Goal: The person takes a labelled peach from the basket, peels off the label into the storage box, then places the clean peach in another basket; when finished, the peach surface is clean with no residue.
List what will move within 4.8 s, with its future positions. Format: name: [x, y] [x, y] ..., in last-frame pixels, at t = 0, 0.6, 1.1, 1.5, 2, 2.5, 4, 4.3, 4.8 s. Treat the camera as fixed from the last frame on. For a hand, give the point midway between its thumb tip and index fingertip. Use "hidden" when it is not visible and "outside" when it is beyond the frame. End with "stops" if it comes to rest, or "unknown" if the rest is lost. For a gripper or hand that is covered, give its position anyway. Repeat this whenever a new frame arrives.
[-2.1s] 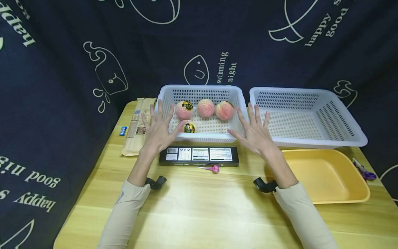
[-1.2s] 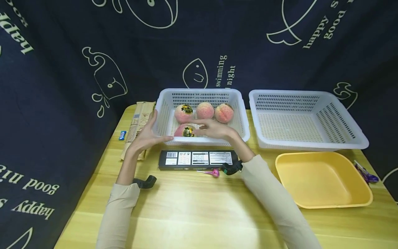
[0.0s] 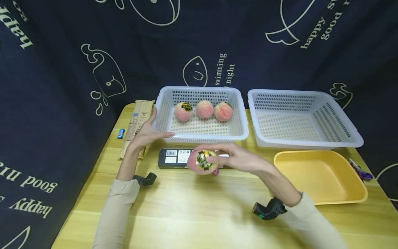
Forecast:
pink peach: [202, 160] [197, 190] [199, 188] [200, 188] [201, 190] [202, 188] [203, 188] [222, 182] [271, 122]
black and gold label: [204, 160] [197, 188] [200, 189] [202, 189] [204, 190] [234, 174] [289, 177] stops
left hand: [166, 119] [165, 119] [199, 182] [201, 186] [203, 188] [203, 187] [206, 187] [223, 176] [273, 118]
right hand: [204, 153] [196, 183] [204, 181] [207, 182] [210, 186] [240, 169] unknown

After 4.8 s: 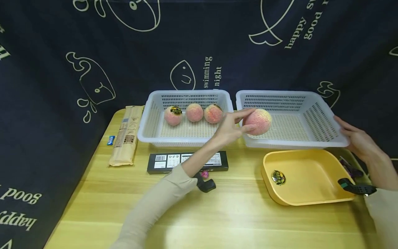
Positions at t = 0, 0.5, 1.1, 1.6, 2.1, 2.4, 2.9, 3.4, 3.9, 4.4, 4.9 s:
pink peach: [257, 122] [274, 132] [271, 134] [267, 134] stops
pink peach: [213, 114] [213, 114] [213, 114] [213, 114] [213, 114] [213, 114] [211, 114] [208, 118] [206, 118] [208, 114] [233, 169]
black and gold label: [218, 107] [218, 107] [218, 107] [218, 107] [218, 107] [218, 107] [213, 108] [208, 110] [207, 112] [209, 107] [236, 164]
left hand: [259, 118] [278, 127] [275, 126] [179, 109] [152, 123] stops

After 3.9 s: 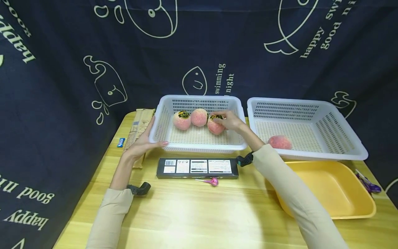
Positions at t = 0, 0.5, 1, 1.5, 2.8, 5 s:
pink peach: [216, 124] [219, 120] [244, 179] [242, 194] [243, 194] [244, 198]
black and gold label: [217, 118] [220, 113] [247, 173] [244, 188] [245, 189] [306, 188]
left hand: [164, 128] [164, 128] [163, 128] [162, 128] [245, 189] [248, 195]
right hand: [215, 117] [220, 113] [245, 170] [242, 187] [253, 188] unknown

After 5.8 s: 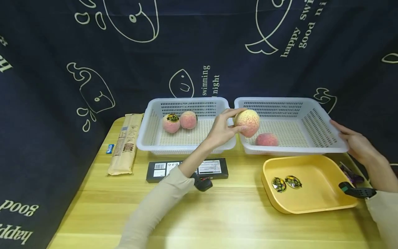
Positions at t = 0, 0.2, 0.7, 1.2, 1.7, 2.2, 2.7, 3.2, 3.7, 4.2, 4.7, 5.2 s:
pink peach: [247, 122] [254, 122] [259, 127] [269, 139] [273, 139] stops
pink peach: [171, 123] [171, 123] [171, 123] [171, 123] [171, 123] [171, 123] [171, 123] [171, 123] [169, 124] [167, 126] stops
black and gold label: [173, 118] [173, 118] [173, 118] [173, 118] [173, 118] [173, 118] [173, 118] [173, 118] [170, 119] [166, 121] [160, 123] [162, 124]
left hand: [250, 121] [257, 118] [264, 125] [272, 132] [270, 128] [179, 115] [155, 128] stops
right hand: [338, 126] [338, 126] [339, 126] [339, 126] [339, 126] [340, 126] [307, 105] [193, 101] [172, 118] [165, 120] [161, 122] [162, 124]

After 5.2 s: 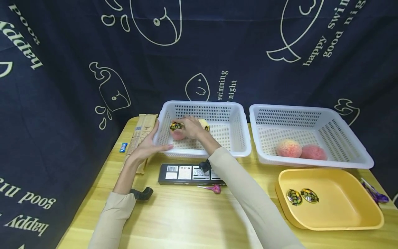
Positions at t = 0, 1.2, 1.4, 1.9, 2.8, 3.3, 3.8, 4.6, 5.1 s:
pink peach: [178, 131] [198, 115] [220, 135] [245, 203] [248, 206] [250, 205] stops
black and gold label: [176, 126] [197, 109] [220, 129] [245, 197] [250, 202] [254, 200] [255, 200] [309, 189] [307, 189]
left hand: [168, 132] [167, 132] [167, 132] [168, 132] [209, 160] [253, 200] [254, 201] stops
right hand: [176, 126] [196, 111] [218, 129] [246, 195] [254, 199] [260, 200] [263, 202] [315, 186] [314, 186]

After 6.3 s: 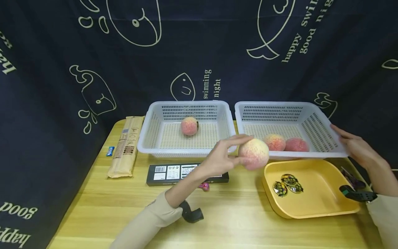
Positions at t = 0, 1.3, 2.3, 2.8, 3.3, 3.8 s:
pink peach: [254, 154] [276, 146] [271, 147] stops
left hand: [256, 151] [277, 143] [171, 125] [154, 129] [154, 134] [154, 135]
right hand: [341, 130] [340, 131] [341, 131] [337, 125] [224, 99] [188, 121]

